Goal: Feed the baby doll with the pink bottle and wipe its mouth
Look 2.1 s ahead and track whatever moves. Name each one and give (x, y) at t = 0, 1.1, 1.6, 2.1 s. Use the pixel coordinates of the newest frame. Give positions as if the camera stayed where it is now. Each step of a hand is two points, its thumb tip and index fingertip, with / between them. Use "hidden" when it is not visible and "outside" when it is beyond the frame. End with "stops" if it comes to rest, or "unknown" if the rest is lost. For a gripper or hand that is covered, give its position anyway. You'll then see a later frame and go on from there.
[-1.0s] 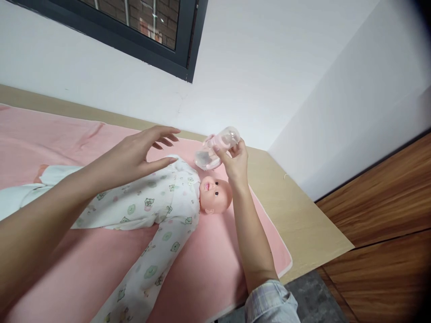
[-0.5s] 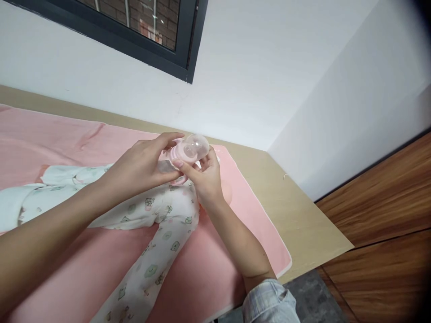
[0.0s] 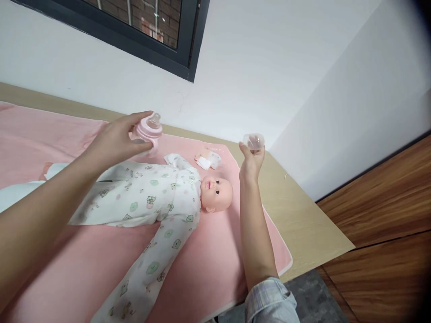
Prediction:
pink baby bottle: (147, 135) (122, 145) stops
clear bottle cap: (254, 142) (232, 173) stops
left hand: (153, 144)/(152, 115) (132, 150)/(118, 135) (133, 151)/(120, 135) (124, 136)/(94, 102)
right hand: (241, 144)/(253, 137) (228, 174)/(237, 168) (229, 172)/(237, 168) (236, 166)/(240, 165)

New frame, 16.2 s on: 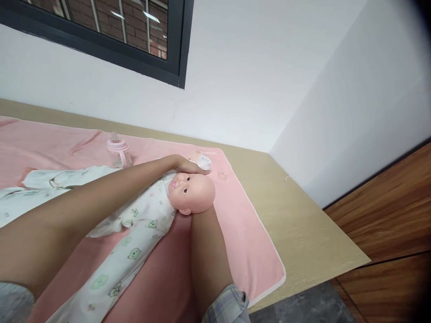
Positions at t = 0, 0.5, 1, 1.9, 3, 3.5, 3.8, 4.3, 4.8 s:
folded white wipe: (201, 165) (201, 165) (193, 165) (186, 163) (167, 186) (168, 182) (167, 180) (171, 178) (171, 176)

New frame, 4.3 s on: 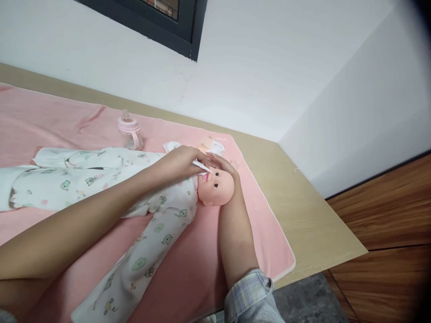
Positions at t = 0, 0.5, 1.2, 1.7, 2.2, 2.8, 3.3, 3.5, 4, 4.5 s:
left hand: (206, 170)/(209, 170) (204, 166)/(208, 166) (208, 171)/(213, 172) (204, 174)/(206, 176) (202, 177)/(204, 178) (202, 171)/(203, 171) (205, 168)/(208, 169) (207, 170)/(209, 169) (209, 174)/(212, 174) (204, 160)/(208, 157)

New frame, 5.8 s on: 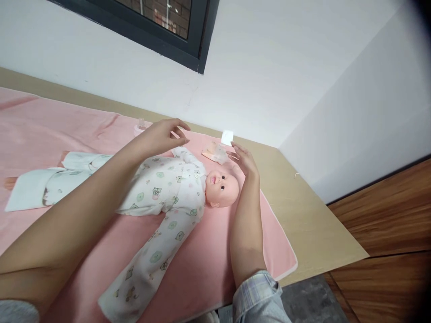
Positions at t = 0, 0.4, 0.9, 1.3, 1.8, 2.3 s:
clear bottle cap: (239, 167) (239, 167) (239, 167) (239, 167) (239, 165) (242, 158)
folded white wipe: (227, 137) (224, 150) (214, 158) stops
left hand: (188, 141)/(189, 132) (170, 125)/(171, 120) (146, 118)/(141, 108) (142, 139)/(132, 114) (148, 144)/(143, 130) (156, 135)/(143, 119)
right hand: (234, 147)/(231, 143) (229, 156)/(227, 152) (239, 154)/(236, 151) (240, 161)/(242, 157) (234, 170)/(241, 160) (237, 155)/(242, 155)

